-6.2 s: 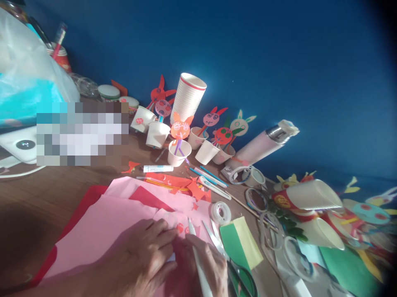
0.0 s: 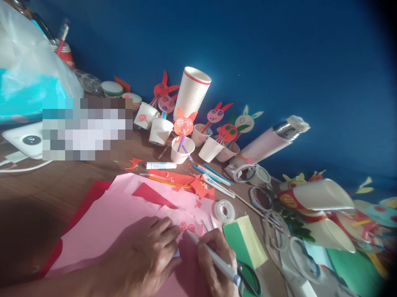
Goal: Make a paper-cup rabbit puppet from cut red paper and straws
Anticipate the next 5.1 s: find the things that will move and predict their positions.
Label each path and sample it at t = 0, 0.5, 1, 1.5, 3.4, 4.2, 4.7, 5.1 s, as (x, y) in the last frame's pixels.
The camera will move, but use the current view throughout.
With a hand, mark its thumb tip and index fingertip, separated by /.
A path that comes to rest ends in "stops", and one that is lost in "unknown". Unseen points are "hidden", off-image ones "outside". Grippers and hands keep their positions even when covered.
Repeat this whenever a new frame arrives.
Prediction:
white marker pen: (214, 257) (219, 258) (209, 257) (214, 238) (228, 239) stops
purple marker cap: hidden hidden (174, 253) (164, 234) hidden hidden (165, 232) hidden
small red paper circle: (192, 228) (192, 228) (192, 228) (192, 228) hidden hidden (206, 181) (200, 166)
right hand: (202, 243)/(202, 252) (206, 241)/(205, 246) (200, 244)/(199, 236) (221, 229)/(213, 211) unknown

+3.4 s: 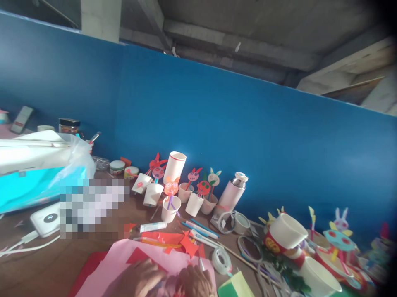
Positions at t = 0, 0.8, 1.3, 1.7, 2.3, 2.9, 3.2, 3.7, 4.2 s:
paper-cup rabbit puppet with purple straws: (171, 204) (171, 204) (171, 204) (171, 204) (172, 202) (178, 211) (185, 221) stops
small red paper circle: hidden hidden (194, 233) (187, 219) (191, 219) (194, 216) (200, 215) hidden hidden

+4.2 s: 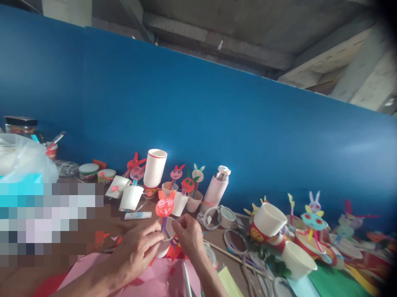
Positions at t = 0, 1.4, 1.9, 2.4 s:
paper-cup rabbit puppet with purple straws: (165, 227) (156, 242) stops
left hand: (159, 238)/(166, 245) (161, 230)/(161, 229) unknown
right hand: (178, 223)/(177, 229) (172, 231)/(169, 235) stops

